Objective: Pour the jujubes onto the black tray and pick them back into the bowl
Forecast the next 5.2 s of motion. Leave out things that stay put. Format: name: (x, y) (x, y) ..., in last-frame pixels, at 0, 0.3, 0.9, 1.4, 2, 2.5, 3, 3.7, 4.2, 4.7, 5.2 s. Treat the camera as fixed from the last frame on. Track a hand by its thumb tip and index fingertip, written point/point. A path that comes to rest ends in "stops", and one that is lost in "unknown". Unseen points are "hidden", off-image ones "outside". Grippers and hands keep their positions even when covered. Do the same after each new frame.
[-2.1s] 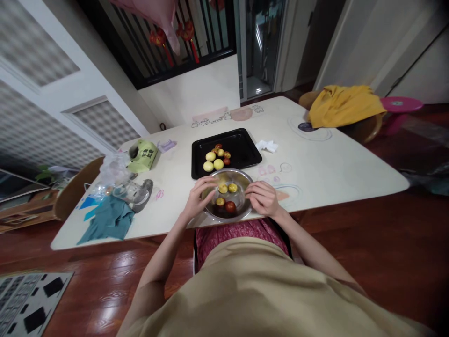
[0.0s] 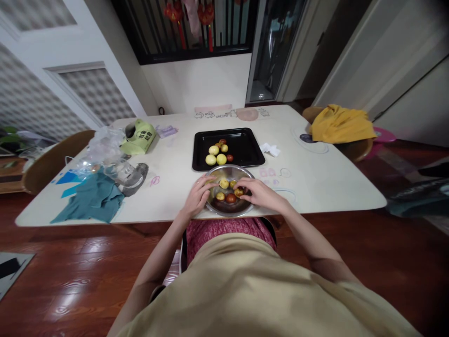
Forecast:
mottled yellow-brown jujube: (224, 148) (224, 148) (224, 148) (217, 143) (218, 139) (220, 176) (217, 186) (218, 189) (214, 198) stops
left hand: (209, 192)/(220, 186) (209, 191)/(220, 186) (200, 170)/(211, 170) (219, 146)/(218, 145) (220, 145)/(220, 139) (221, 182)/(223, 174) (215, 190)/(221, 185) (218, 190)/(221, 188) (212, 192)/(218, 194) (212, 196)/(221, 197) (212, 196)/(221, 197)
right hand: (239, 196)/(232, 192) (237, 197)/(232, 195) (248, 191)/(241, 197) (249, 190)/(241, 198) (249, 190)/(241, 199) (249, 190)/(241, 199) (249, 190)/(241, 199) (249, 191)/(242, 200) (249, 191)/(240, 199) (250, 190)/(237, 195) (237, 154)/(231, 149)

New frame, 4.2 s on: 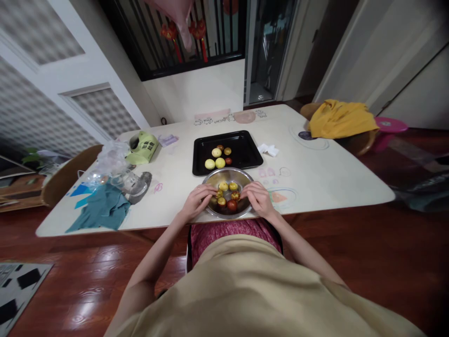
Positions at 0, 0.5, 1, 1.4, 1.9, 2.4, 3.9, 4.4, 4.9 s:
yellowish jujube: (227, 151) (227, 151) (227, 151) (230, 153) (235, 172) (236, 184) (239, 189) stops
dark red jujube: (228, 161) (228, 161) (228, 161) (228, 161) (228, 161) (228, 161) (228, 161) (229, 159) (235, 177)
left hand: (211, 196)/(218, 197) (211, 199)/(222, 200) (212, 200)/(221, 200) (212, 200)/(221, 199) (212, 199)/(221, 200) (211, 199)/(221, 200) (226, 161)/(230, 155) (228, 163)/(232, 160) (239, 181)/(240, 174)
right hand: (247, 192)/(240, 201) (248, 191)/(237, 197) (235, 157)/(229, 153) (233, 157)/(228, 152) (238, 176)/(232, 170) (237, 187)/(233, 183) (248, 197)/(239, 196) (258, 187)/(246, 190) (257, 185)/(246, 189)

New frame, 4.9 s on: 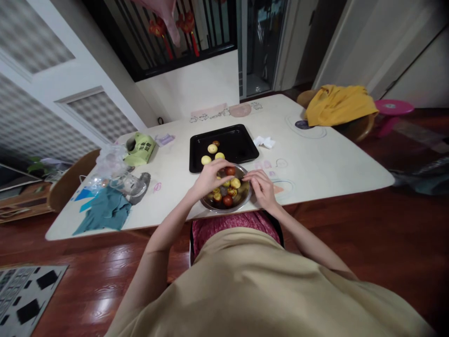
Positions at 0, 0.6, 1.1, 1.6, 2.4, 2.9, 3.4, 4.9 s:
dark red jujube: (230, 171) (236, 196) stops
reddish-brown jujube: (216, 143) (216, 143) (216, 143) (216, 143) (217, 143) (221, 142) (232, 175) (234, 179)
left hand: (235, 176)/(235, 168) (237, 202)/(241, 194) (219, 189)/(222, 184) (206, 186)/(213, 186) (205, 187)/(216, 187) (205, 187)/(216, 187) (205, 187)/(216, 187) (205, 163)/(206, 157)
right hand: (253, 178)/(242, 183) (251, 179)/(242, 184) (251, 178)/(242, 184) (248, 169)/(242, 176) (220, 147)/(215, 144) (223, 148)/(218, 142) (234, 178)/(226, 177) (247, 178)/(240, 179)

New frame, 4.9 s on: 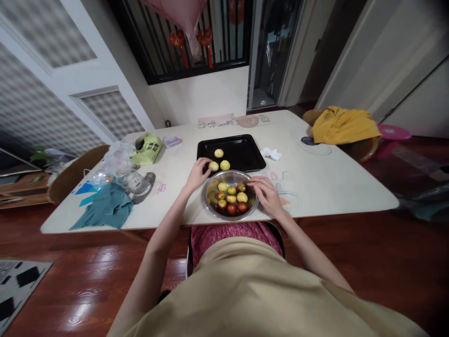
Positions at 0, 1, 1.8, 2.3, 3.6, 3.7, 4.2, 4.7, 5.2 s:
large pale yellow fruit: (213, 166) (219, 177) (225, 190) stops
large yellow fruit: (224, 165) (224, 165) (224, 165) (224, 165) (241, 188) (240, 189) stops
left hand: (212, 169)/(213, 164) (223, 182)/(222, 170) (227, 198)/(229, 185) (216, 196)/(222, 189) stops
right hand: (254, 188)/(247, 188) (253, 189)/(244, 191) (254, 190)/(245, 193) (251, 178)/(244, 178) (241, 193)/(237, 183) (240, 195)/(235, 184) (239, 195)/(233, 182) (238, 194)/(233, 182) (241, 189)/(237, 180)

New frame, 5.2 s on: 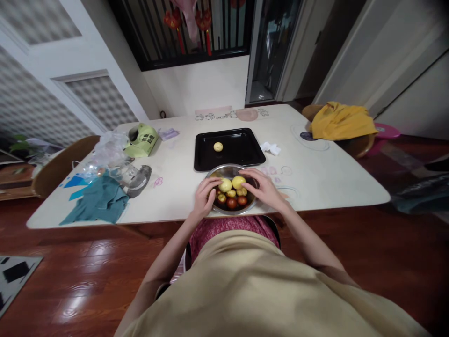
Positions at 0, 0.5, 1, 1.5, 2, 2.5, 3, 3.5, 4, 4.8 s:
large pale yellow fruit: (218, 146) (218, 146) (220, 148) (236, 180) (235, 196) (239, 186) (237, 190) (238, 194) stops
right hand: (241, 183)/(237, 173) (224, 153)/(216, 142) (222, 155)/(218, 147) (235, 186)/(234, 172) (231, 204)/(227, 190) (240, 192)/(233, 181) (237, 196)/(225, 184) (237, 202)/(232, 182) (238, 204)/(234, 183) (238, 204)/(234, 189)

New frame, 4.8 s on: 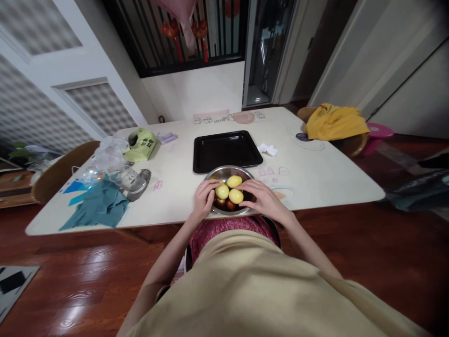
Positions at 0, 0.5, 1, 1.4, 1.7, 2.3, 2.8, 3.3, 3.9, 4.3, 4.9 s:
steel bowl: (229, 191) (229, 191) (229, 191) (229, 191) (229, 191) (229, 191) (230, 191) (229, 190) (226, 148) (223, 145) (239, 142)
large yellow fruit: (234, 182) (234, 182) (234, 182) (234, 182) (234, 182) (234, 182) (234, 182) (234, 182) (223, 143) hidden hidden
large pale yellow fruit: (236, 196) (233, 193) (234, 193) (234, 193) (234, 194) (234, 194) (234, 194) (234, 194) (222, 153) (219, 149) hidden
left hand: (214, 191)/(223, 187) (215, 191)/(223, 186) (221, 197)/(218, 179) (223, 195)/(219, 176) (222, 193)/(220, 178) (203, 182)/(205, 171) (205, 181)/(208, 174) (234, 200)/(233, 178) (225, 157)/(219, 142) (222, 161)/(219, 148) (220, 161)/(219, 151)
right hand: (237, 204)/(233, 190) (238, 199)/(232, 188) (240, 199)/(237, 187) (239, 197)/(236, 189) (242, 193)/(238, 187) (246, 187)/(242, 183) (247, 185)/(244, 177) (245, 192)/(242, 190) (237, 144)/(235, 147) (231, 137)/(232, 141) (243, 129)/(241, 125)

